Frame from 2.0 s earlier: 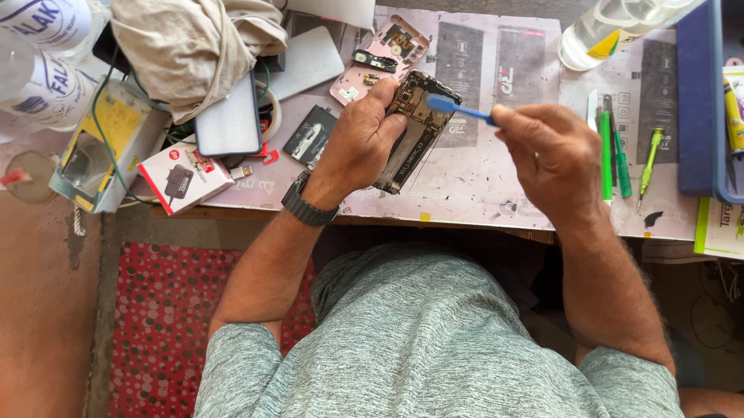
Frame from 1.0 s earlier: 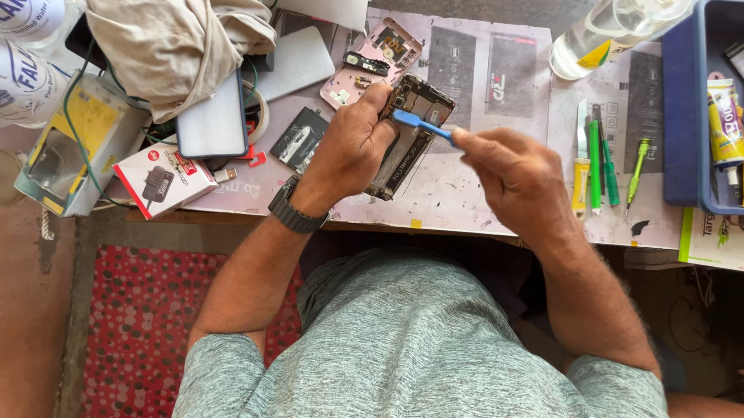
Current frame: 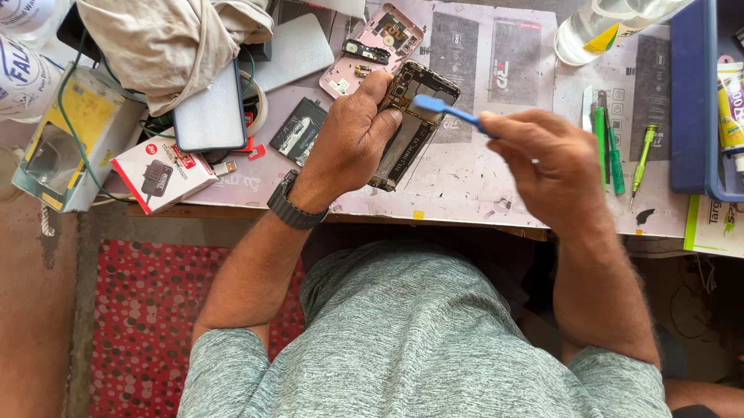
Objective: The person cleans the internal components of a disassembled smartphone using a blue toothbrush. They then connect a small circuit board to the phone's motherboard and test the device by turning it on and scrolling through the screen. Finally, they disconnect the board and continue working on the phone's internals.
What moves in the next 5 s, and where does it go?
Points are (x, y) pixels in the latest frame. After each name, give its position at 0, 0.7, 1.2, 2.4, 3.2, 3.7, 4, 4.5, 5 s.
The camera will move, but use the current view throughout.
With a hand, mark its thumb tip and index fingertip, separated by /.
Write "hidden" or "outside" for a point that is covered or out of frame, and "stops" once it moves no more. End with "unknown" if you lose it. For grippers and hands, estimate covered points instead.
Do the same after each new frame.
opened smartphone with exposed internals: (409, 125) (410, 130) (403, 129) (403, 134) (399, 137) (392, 144) stops
blue toothbrush: (481, 123) (461, 121) (512, 109) (451, 141) (556, 113) (530, 114) (514, 101) (512, 84) (622, 126)
left hand: (394, 111)/(396, 94) (401, 112)/(401, 106) (390, 112)/(392, 95) (389, 114)/(402, 102) (389, 117)/(393, 101) (386, 127)/(397, 99) (382, 121)/(403, 97) (382, 123)/(394, 111) (380, 128)/(399, 104)
right hand: (487, 138)/(482, 118) (468, 135)/(463, 116) (516, 124)/(516, 108) (456, 160)/(454, 135) (569, 97)/(591, 62) (517, 113)/(541, 84) (502, 106)/(515, 89) (517, 87)/(509, 56) (588, 135)/(632, 110)

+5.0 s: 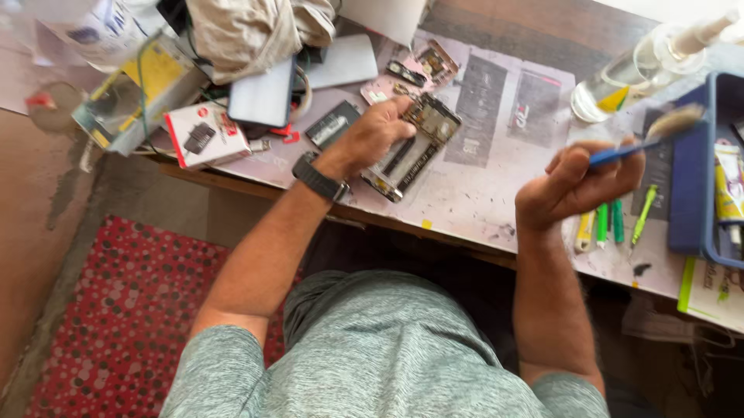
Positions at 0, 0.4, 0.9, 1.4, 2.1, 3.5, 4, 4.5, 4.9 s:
opened smartphone with exposed internals: (413, 147) (413, 147) (415, 154) (420, 150) (426, 136) (429, 124) (426, 128) (419, 124) (416, 122)
blue toothbrush: (616, 152) (578, 144) (472, 162) (666, 81) (530, 144) (506, 128) (488, 139) (498, 139) (464, 181)
left hand: (411, 130)/(430, 115) (413, 128)/(428, 120) (417, 137)/(434, 123) (417, 137)/(434, 118) (416, 126)/(426, 106) (420, 118)/(427, 100) (416, 122)/(420, 110) (422, 121)/(430, 102) (420, 115)/(424, 104)
right hand: (587, 156)/(625, 140) (550, 151)/(584, 127) (466, 160)/(475, 143) (664, 88)/(673, 56) (515, 158)/(523, 126) (505, 140)/(502, 127) (495, 144)/(489, 131) (500, 147)/(494, 137) (467, 183)/(461, 176)

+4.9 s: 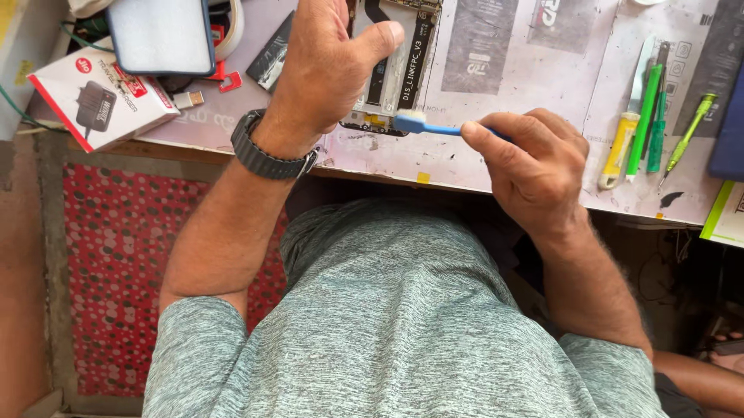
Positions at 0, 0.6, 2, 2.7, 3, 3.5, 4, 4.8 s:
opened smartphone with exposed internals: (392, 49) (436, 38) (471, 38) stops
blue toothbrush: (467, 132) (502, 87) (513, 118) (532, 102) (515, 109) (523, 97) (517, 107) (532, 101)
left hand: (397, 29)/(403, 7) (420, 43)/outside (437, 94)/(441, 45) (436, 94)/(445, 51) (438, 89)/(450, 44) (441, 90)/(453, 45) (444, 92)/(458, 50) (442, 92)/(455, 52)
right hand: (471, 134)/(463, 128) (468, 107)/(479, 64) (516, 108)/(509, 104) (523, 97)/(518, 90) (513, 104)/(510, 98) (520, 95)/(513, 92) (517, 95)/(514, 92) (521, 99)/(520, 92)

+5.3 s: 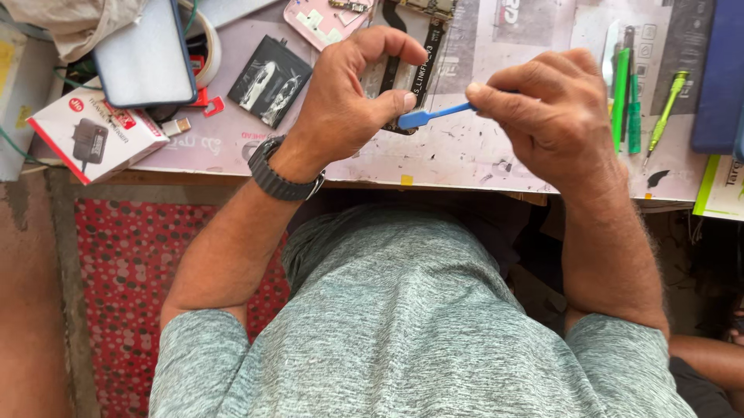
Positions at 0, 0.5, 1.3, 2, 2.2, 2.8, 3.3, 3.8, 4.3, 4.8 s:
opened smartphone with exposed internals: (405, 51) (405, 51) (405, 51) (405, 51) (405, 51) (400, 52) (429, 54) (406, 83) (393, 77) (391, 68)
blue toothbrush: (475, 104) (481, 99) (469, 109) (455, 124) (678, 226) (568, 47) (559, 62) stops
left hand: (410, 98)/(417, 60) (409, 100)/(417, 63) (409, 95)/(418, 60) (376, 54)/(406, 58) (391, 92)/(404, 84) (382, 97)/outside (413, 109)/(400, 20) (392, 117)/(388, 54) (386, 101)/(376, 42) (383, 94)/(373, 41)
right hand: (478, 98)/(473, 93) (481, 99)/(475, 95) (477, 105)/(472, 100) (467, 119)/(458, 115) (493, 128)/(487, 120) (563, 60)/(575, 42) (446, 84)/(444, 38) (427, 117)/(423, 76) (432, 129)/(423, 94) (450, 132)/(434, 110)

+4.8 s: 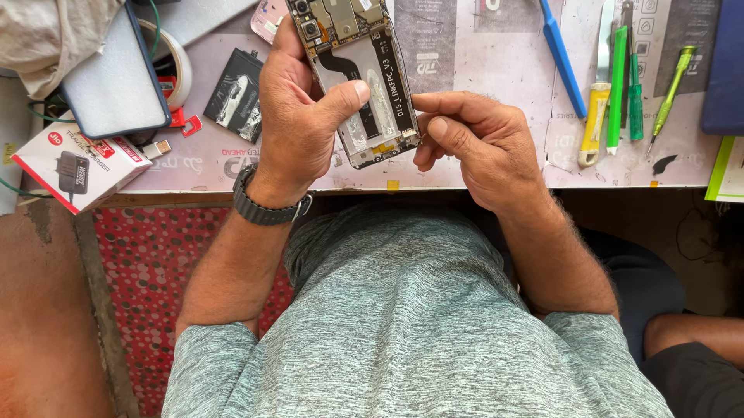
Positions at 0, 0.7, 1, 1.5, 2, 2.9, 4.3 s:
opened smartphone with exposed internals: (355, 70) (375, 65) (452, 102) (411, 84) (409, 76) stops
blue toothbrush: (556, 44) (556, 44) (556, 44) (556, 44) (556, 44) (556, 44) (475, 53)
small circuit board: (316, 4) (316, 4) (316, 4) (316, 4) (316, 4) outside (383, 17)
left hand: (360, 90)/(343, 33) (370, 81)/(372, 28) (438, 120)/(444, 63) (404, 90)/(375, 58) (357, 107)/(342, 102) (322, 46)/(313, 12) (375, 37)/outside
right hand: (437, 124)/(419, 101) (563, 77)/(572, 59) (527, 99)/(543, 86) (481, 106)/(493, 90) outside outside (467, 74)/(477, 29)

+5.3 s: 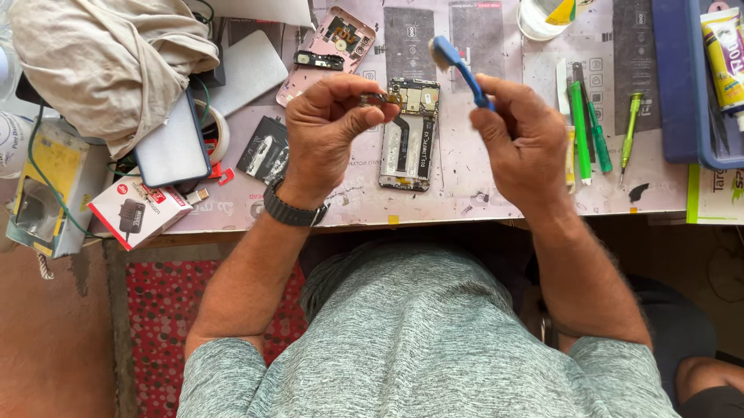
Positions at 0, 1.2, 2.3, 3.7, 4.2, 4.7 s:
opened smartphone with exposed internals: (409, 135) (409, 135) (409, 135) (400, 128) (392, 124) (378, 113)
blue toothbrush: (484, 101) (431, 133) (536, 86) (526, 87) stops
small circuit board: (380, 99) (368, 108) (372, 120) (420, 155) (445, 146) (413, 185)
left hand: (378, 114)/(373, 87) (350, 107)/(369, 79) (354, 113)/(366, 94) (383, 130)/(360, 92) (377, 116)/(372, 112) (366, 119)/(364, 77)
right hand: (468, 109)/(475, 84) (430, 151)/(432, 122) (533, 96)/(545, 82) (431, 159)/(432, 155) (447, 147)/(447, 141) (429, 186)/(431, 171)

